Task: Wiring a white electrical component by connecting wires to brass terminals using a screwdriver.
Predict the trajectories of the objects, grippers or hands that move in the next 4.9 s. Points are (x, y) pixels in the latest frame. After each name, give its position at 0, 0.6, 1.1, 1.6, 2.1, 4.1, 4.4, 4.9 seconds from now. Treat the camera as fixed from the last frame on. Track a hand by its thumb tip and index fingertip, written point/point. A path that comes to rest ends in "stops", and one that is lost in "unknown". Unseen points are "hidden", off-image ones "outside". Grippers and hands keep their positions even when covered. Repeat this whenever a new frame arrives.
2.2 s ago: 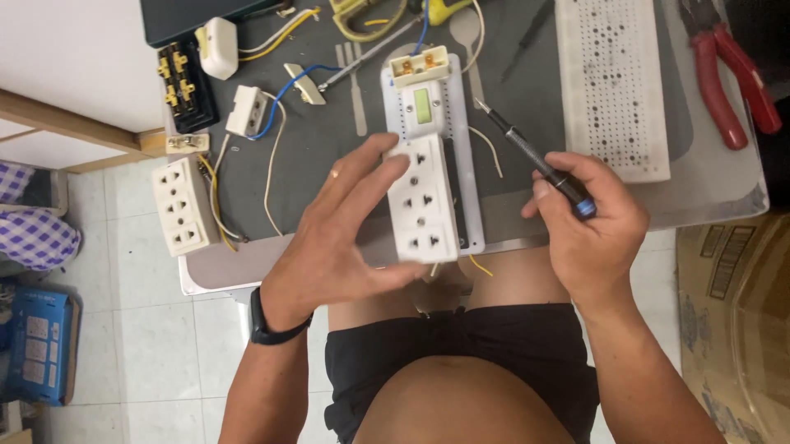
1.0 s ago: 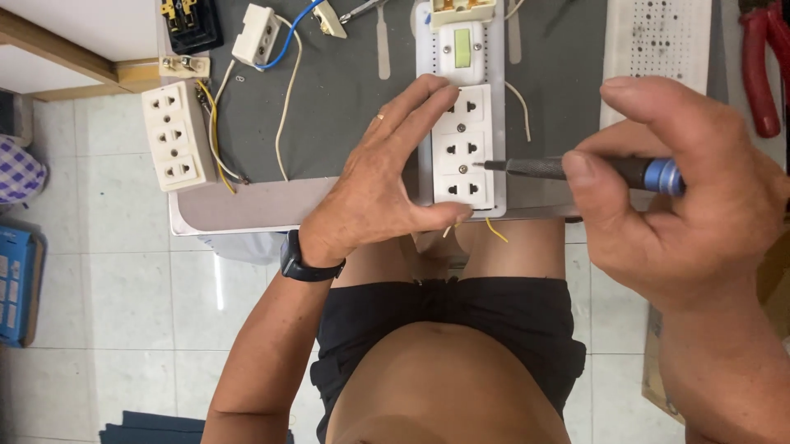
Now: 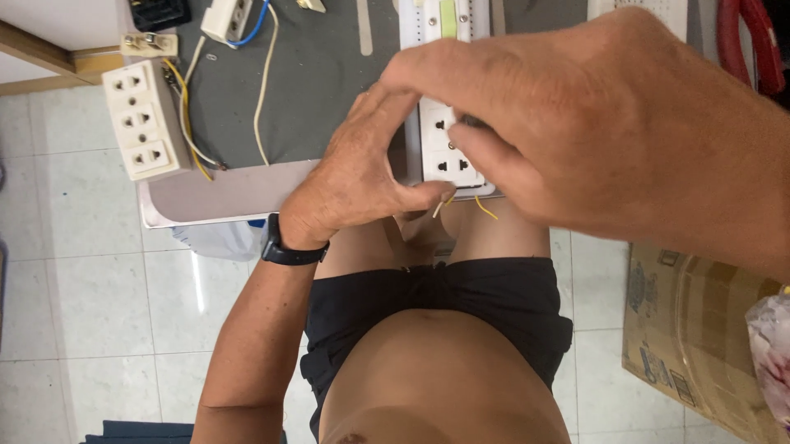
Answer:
black precision screwdriver with blue cap: (469, 126) (488, 117) (494, 116) (515, 61) (472, 76) (546, 76) (557, 79) (559, 80)
cream fuse cover: (311, 5) (311, 5) (311, 5) (311, 5) (311, 5) hidden outside outside
right hand: (469, 103)/(417, 90) (475, 136)/(558, 84) (469, 146)/(585, 90) (504, 42)/(527, 38) (463, 73)/(523, 4) (574, 120)/(552, 102) (582, 122)/(559, 106) (580, 121)/(561, 107)

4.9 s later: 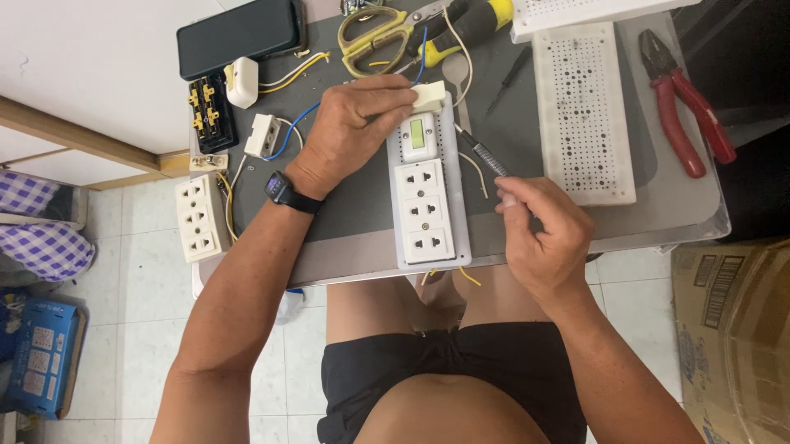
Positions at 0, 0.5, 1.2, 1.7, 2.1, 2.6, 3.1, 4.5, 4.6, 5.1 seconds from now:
left hand: (409, 108)/(416, 95) (401, 107)/(410, 86) (400, 107)/(413, 95) (401, 103)/(416, 86) (408, 103)/(414, 98) (398, 105)/(409, 103) (355, 136)/(408, 96) (211, 249)/(197, 226) (208, 242)/(166, 222) (219, 252)/(183, 226)

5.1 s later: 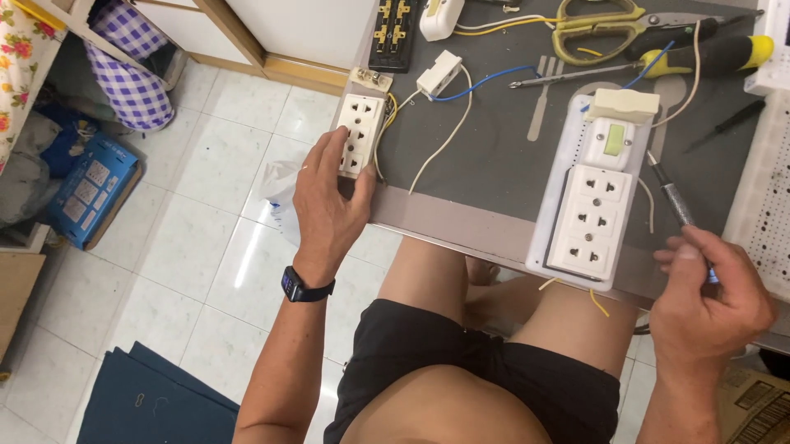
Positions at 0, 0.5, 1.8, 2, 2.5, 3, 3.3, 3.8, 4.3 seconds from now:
black precision screwdriver with blue cap: (679, 207) (691, 229) outside outside outside outside (642, 244) (738, 228) (679, 226)
white panel with triple socket and green switch: (592, 192) (592, 192) (584, 192) (584, 195) outside outside outside stops
cream fuse cover: (626, 104) (626, 104) (623, 108) (632, 113) outside outside outside stops
white perforated mounting board: (763, 197) (763, 197) (762, 180) outside outside outside (625, 209) (601, 191) (591, 189)
left hand: (365, 169)/(345, 130) (371, 177)/(334, 130) (591, 253)/(603, 164) (579, 242)/(573, 165) outside outside (539, 273)/(543, 260) (600, 312)/(623, 255) (559, 287)/(584, 251)
right hand: (695, 250)/(683, 231) (696, 248)/(690, 228) (729, 207)/outside (777, 224)/outside outside unknown

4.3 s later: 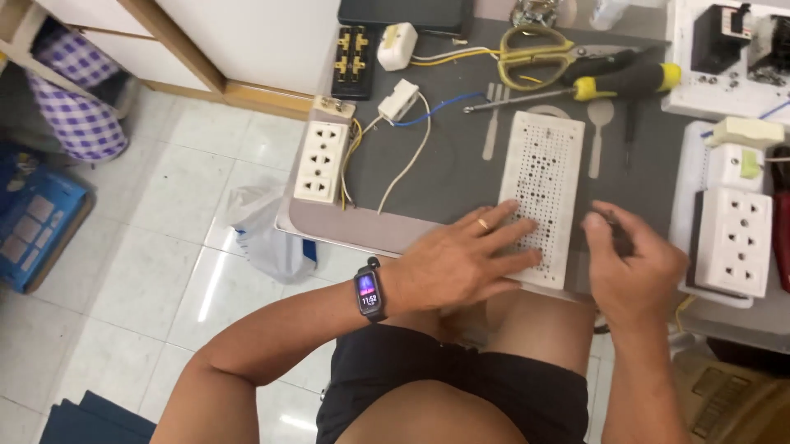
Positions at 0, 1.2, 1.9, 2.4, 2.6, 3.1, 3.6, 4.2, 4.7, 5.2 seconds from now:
black precision screwdriver with blue cap: (615, 229) (680, 241) (642, 226) (641, 240) (640, 244) (633, 243) (652, 234) hidden hidden hidden
white fuse holder with blue and white wires: (399, 101) (419, 44) (499, 31) (615, 61) (595, 48) hidden hidden hidden hidden hidden
left hand: (518, 292)/(537, 257) (421, 67)/(396, 61) (499, 21)/(472, 40) (599, 70)/(552, 99) (585, 59)/(535, 74) (599, 31)/(584, 40) outside/(549, 6) (517, 13)/(527, 9) (515, 8)/(522, 11) (525, 10)/(528, 5)
right hand: (597, 217)/(598, 205) (640, 217)/(621, 210) (600, 203)/(607, 182) (626, 166)/(618, 171) (632, 138)/(631, 144) (558, 172)/(563, 119) (624, 115)/(638, 167) (618, 116)/(620, 160) (599, 115)/(592, 138) (542, 125)/(546, 148)

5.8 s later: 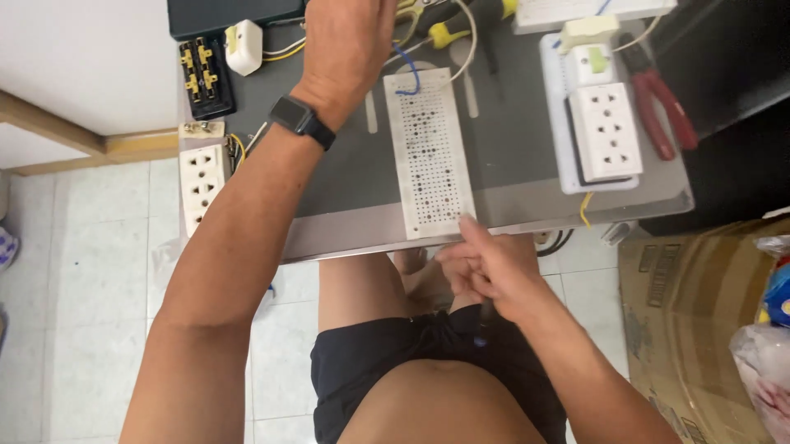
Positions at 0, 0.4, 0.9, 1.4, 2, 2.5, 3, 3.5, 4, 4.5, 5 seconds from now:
black precision screwdriver with blue cap: (484, 323) (476, 327) (474, 330) (482, 328) (486, 345) hidden hidden hidden (423, 357) hidden hidden
white perforated mounting board: (428, 153) (438, 169) (446, 197) (452, 198) (461, 211) (440, 276) (446, 328) (447, 333) (461, 300) (449, 333) (443, 339)
white fuse holder with blue and white wires: hidden hidden (377, 29) (415, 47) (487, 81) (417, 143) (421, 173) (432, 180) (463, 163) (446, 238) (407, 232)
right hand: (462, 222)/(441, 256) (473, 237)/(452, 250) (471, 265)/(449, 261) (476, 280)/(464, 279) (489, 303)/(471, 289) (472, 390)/(481, 378) (479, 291)/(460, 256) (439, 246)/(440, 227) (465, 216)/(454, 242) (468, 248)/(461, 265) (457, 232)/(454, 241)

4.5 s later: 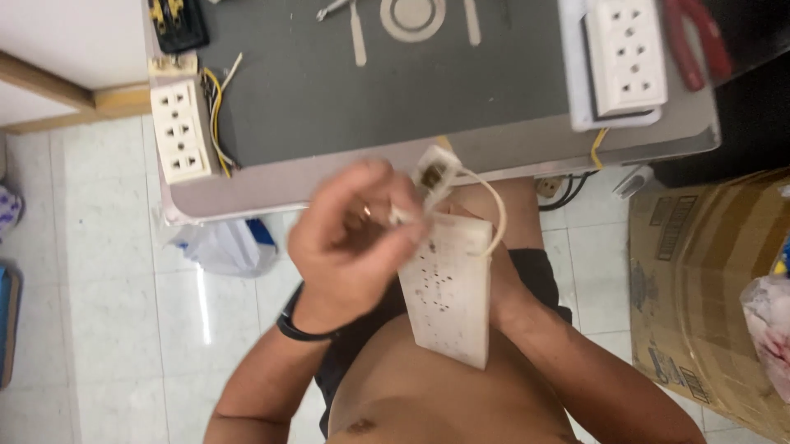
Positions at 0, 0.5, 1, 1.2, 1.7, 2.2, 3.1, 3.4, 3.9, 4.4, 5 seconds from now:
white perforated mounting board: (447, 287) (443, 295) (446, 298) (439, 282) (423, 280) (429, 279) (458, 282) (443, 288) (459, 297) (445, 314) (448, 226)
white fuse holder with blue and white wires: (432, 176) (393, 175) (388, 242) (380, 252) (387, 261) (398, 239) (457, 243) (431, 239) (447, 269) (425, 285) (415, 172)
left hand: (426, 224)/(385, 163) (409, 189)/(409, 117) (418, 278)/(448, 220) (413, 283)/(434, 229) (433, 273)/(428, 225) (428, 261)/(415, 200) (381, 207)/(389, 191) (403, 270)/(377, 202) (440, 290)/(457, 218) (427, 309)/(431, 240) (420, 180)/(418, 127)
right hand: (468, 200)/(461, 218) (459, 186)/(456, 196) (445, 213)/(442, 224) (445, 219)/(443, 226) (444, 226)/(447, 241) (442, 246)/(433, 233) (483, 250)/(465, 242) (459, 250)/(449, 256) (473, 209)/(456, 244) (421, 220)/(411, 233) (492, 258)/(484, 227)

